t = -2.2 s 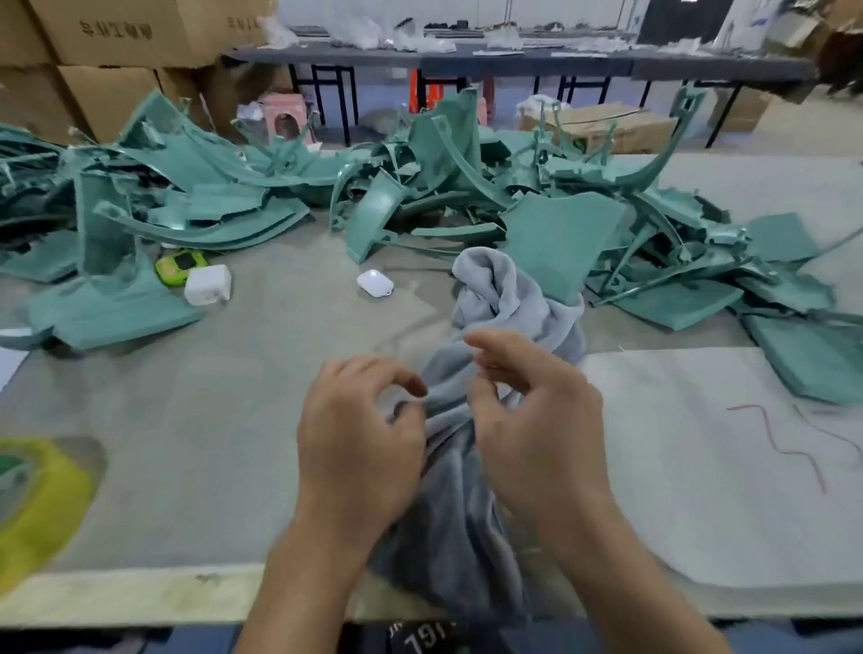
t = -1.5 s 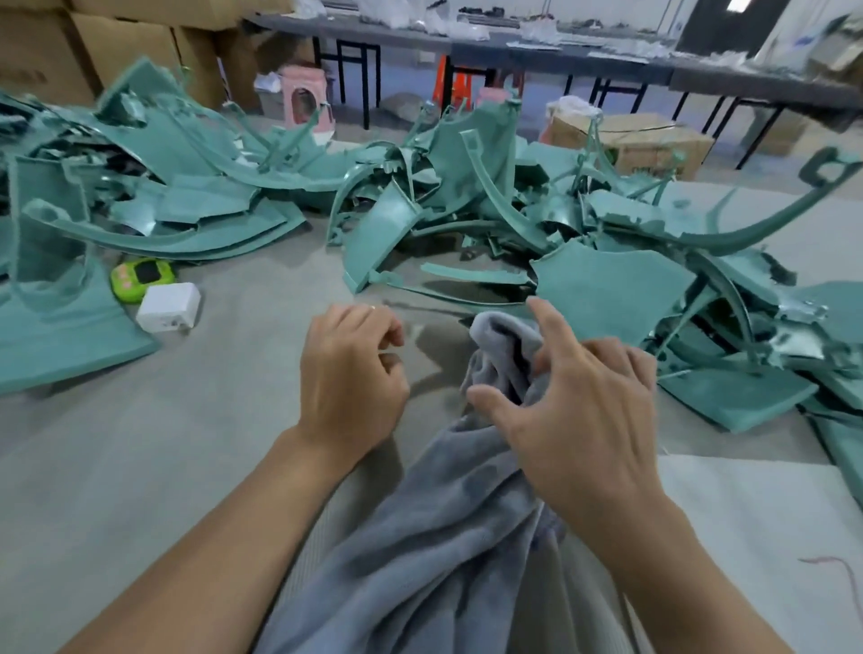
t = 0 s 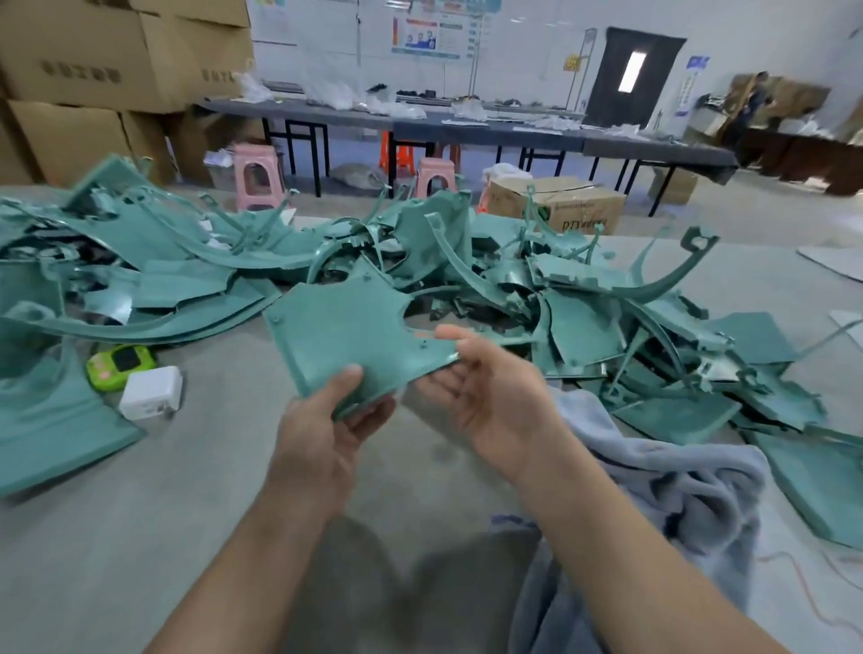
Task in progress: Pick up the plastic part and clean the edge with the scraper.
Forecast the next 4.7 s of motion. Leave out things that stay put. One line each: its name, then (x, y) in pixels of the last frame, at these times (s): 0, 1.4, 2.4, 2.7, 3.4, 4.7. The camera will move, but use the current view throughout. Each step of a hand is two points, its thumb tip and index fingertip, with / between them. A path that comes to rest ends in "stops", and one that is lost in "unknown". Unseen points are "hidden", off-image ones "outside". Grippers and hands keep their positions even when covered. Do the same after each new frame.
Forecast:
green plastic part with long curved arm: (351, 337) (389, 461) (224, 361) (355, 386) (382, 414) (415, 438)
yellow-handled scraper: hidden (476, 400) (513, 357) (535, 346) (410, 411) (420, 397)
left hand: (358, 371)/(364, 355) (324, 512)/(355, 450) (239, 395)/(215, 354) (360, 438)/(368, 391) (390, 434)/(384, 439) (384, 403)/(391, 428)
right hand: (450, 348)/(430, 340) (500, 406)/(500, 412) (520, 378)/(510, 388) (535, 369)/(526, 393) (438, 422)/(448, 453) (438, 403)/(442, 433)

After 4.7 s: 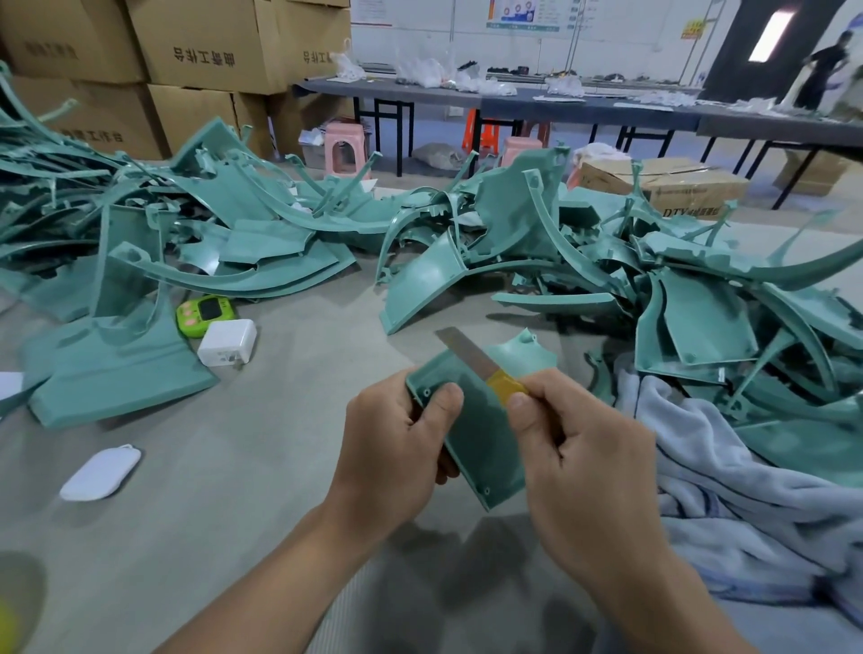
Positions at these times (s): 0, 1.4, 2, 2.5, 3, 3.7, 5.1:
green plastic part with long curved arm: (481, 425) (489, 422) (466, 402) (459, 400) (410, 414) (489, 424) (427, 386)
yellow-handled scraper: (496, 378) (533, 372) (531, 377) (607, 352) (556, 376) (600, 342) (521, 397)
left hand: (453, 380)/(458, 409) (456, 394)/(442, 414) (438, 389)/(424, 405) (424, 388)/(414, 404) (328, 345)/(336, 337) (444, 401)/(428, 391) (419, 418)/(429, 395)
right hand: (518, 388)/(519, 424) (551, 385)/(556, 429) (553, 382)/(558, 422) (617, 374)/(600, 396) (564, 376)/(563, 410) (625, 354)/(612, 372) (532, 401)/(552, 448)

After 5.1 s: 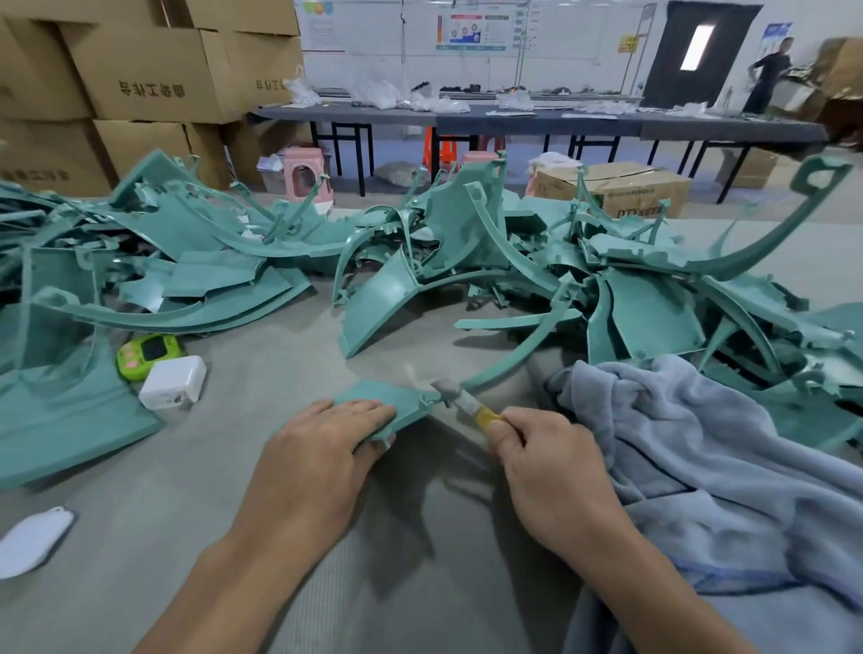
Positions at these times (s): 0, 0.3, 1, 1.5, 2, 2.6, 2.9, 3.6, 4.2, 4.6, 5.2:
green plastic part with long curved arm: (384, 409) (377, 412) (374, 413) (378, 414) (385, 413) (390, 414) (394, 402) (417, 457) (473, 429) (424, 416) (413, 410)
yellow-handled scraper: (479, 411) (472, 421) (461, 424) (484, 411) (542, 372) (587, 358) (596, 329) (486, 395) (555, 368) (509, 384) (494, 388)
left hand: (378, 443)/(387, 418) (362, 472)/(385, 431) (363, 461)/(388, 424) (366, 482)/(392, 435) (372, 460)/(394, 434) (373, 446)/(391, 428) (352, 390)/(356, 436) (382, 409)/(354, 358) (462, 502)/(469, 387) (396, 459)/(418, 366) (394, 436)/(403, 372)
right hand: (490, 414)/(513, 460) (482, 425)/(507, 467) (476, 427)/(497, 465) (495, 404)/(515, 449) (550, 375)/(551, 408) (607, 357)/(612, 405) (601, 355)/(578, 384) (485, 421)/(459, 431) (509, 380)/(498, 403) (492, 407)/(475, 436) (500, 400)/(520, 446)

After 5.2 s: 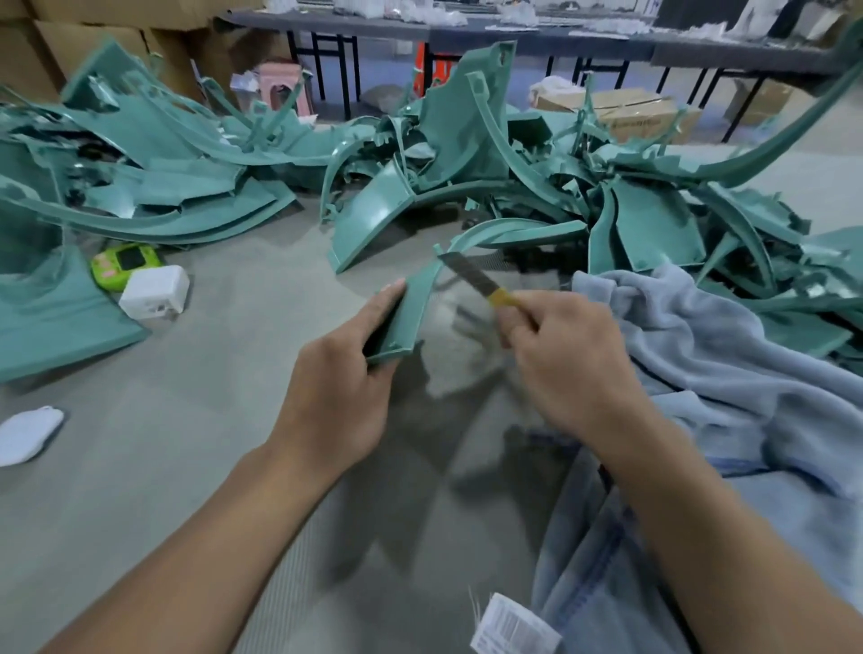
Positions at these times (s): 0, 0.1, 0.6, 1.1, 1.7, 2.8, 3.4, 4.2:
green plastic part with long curved arm: (407, 314) (407, 316) (411, 331) (401, 324) (375, 315) (409, 301) (345, 296) (397, 293)
yellow-handled scraper: (491, 290) (509, 278) (470, 307) (533, 261) (535, 252) (540, 278) (439, 322) (543, 271)
left hand: (387, 341)/(396, 275) (387, 341)/(396, 275) (385, 357)/(401, 287) (371, 358)/(402, 284) (368, 357)/(393, 278) (341, 303)/(301, 249) (333, 299)/(377, 298) (378, 305)/(385, 299)
right hand: (497, 302)/(515, 348) (509, 295)/(519, 341) (482, 319)/(491, 361) (534, 281)/(536, 323) (536, 272)/(534, 318) (531, 298)/(523, 333) (432, 346)/(422, 368) (527, 282)/(502, 323)

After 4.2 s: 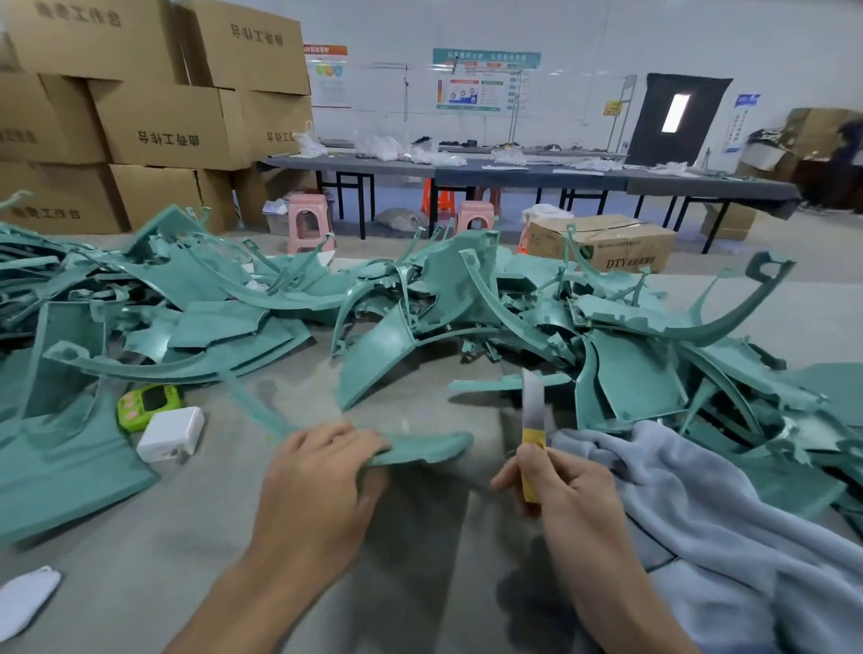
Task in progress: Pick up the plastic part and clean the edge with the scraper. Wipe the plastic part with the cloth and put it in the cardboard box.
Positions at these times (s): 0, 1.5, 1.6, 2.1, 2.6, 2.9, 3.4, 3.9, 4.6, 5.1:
green plastic part with long curved arm: (398, 448) (414, 437) (410, 437) (421, 445) (420, 448) (404, 455) (433, 506) (426, 461) (402, 432) (407, 467)
grey-blue cloth: (715, 539) (715, 539) (715, 539) (715, 539) (715, 539) (715, 539) (715, 539) (715, 539) (632, 592) (604, 604)
yellow-handled scraper: (533, 432) (480, 464) (472, 468) (495, 446) (494, 453) (513, 506) (511, 525) (509, 546) (502, 524) (502, 524)
left hand: (380, 463)/(386, 453) (396, 451)/(382, 497) (393, 452)/(381, 494) (399, 457)/(391, 491) (394, 462)/(391, 473) (359, 470)/(387, 446) (410, 467)/(416, 419) (410, 478)/(429, 446) (391, 460)/(409, 443) (411, 510)/(420, 502)
right hand: (519, 441)/(497, 484) (477, 469)/(492, 524) (466, 477)/(485, 527) (483, 457)/(483, 506) (486, 460)/(493, 517) (521, 439)/(523, 496) (472, 493)/(472, 474) (479, 474)/(493, 486) (586, 421)/(614, 428) (471, 385)/(467, 409)

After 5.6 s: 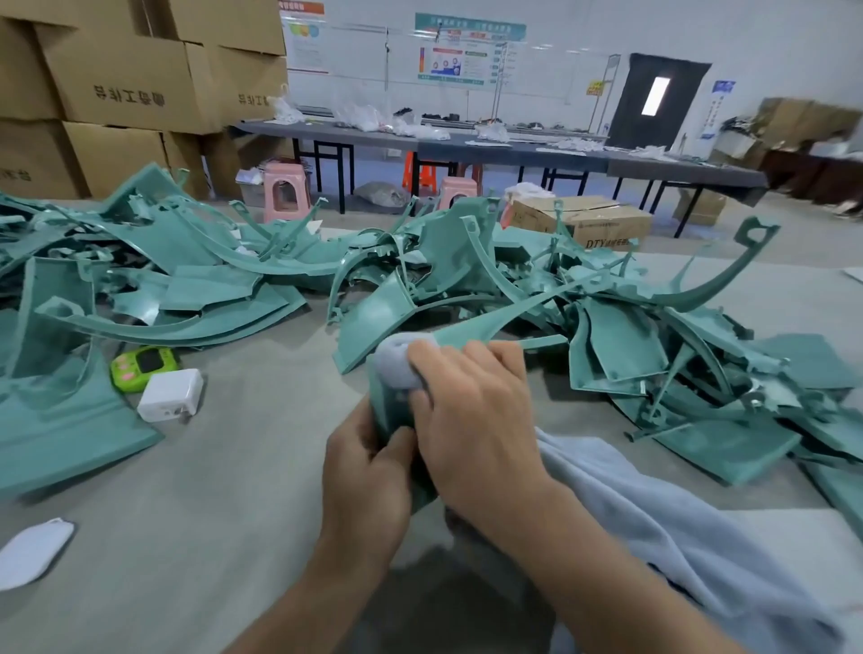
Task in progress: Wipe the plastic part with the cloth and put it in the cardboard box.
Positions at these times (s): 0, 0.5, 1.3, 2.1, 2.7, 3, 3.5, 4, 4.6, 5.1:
green plastic part with long curved arm: (394, 411) (442, 394) (435, 437) (359, 466) (388, 451) (408, 481) (421, 485) (424, 477) (405, 477) (373, 432)
grey-blue cloth: (647, 526) (590, 489) (662, 501) (598, 511) (637, 524) (644, 515) (534, 488) (512, 469) (647, 546) (651, 537)
left hand: (413, 428)/(424, 430) (418, 448)/(450, 405) (417, 412)/(427, 411) (354, 397)/(402, 399) (371, 390)/(383, 414) (402, 392)/(364, 368) (424, 416)/(400, 397) (423, 411)/(403, 400) (404, 392)/(371, 376) (330, 365)/(336, 384)
right hand: (431, 391)/(423, 390) (560, 312)/(554, 307) (478, 334)/(466, 329) (380, 445)/(372, 370) (468, 476)/(461, 487) (439, 373)/(441, 326) (456, 327)/(448, 346) (464, 308)/(462, 329) (443, 430)/(467, 464) (471, 421)/(490, 447)

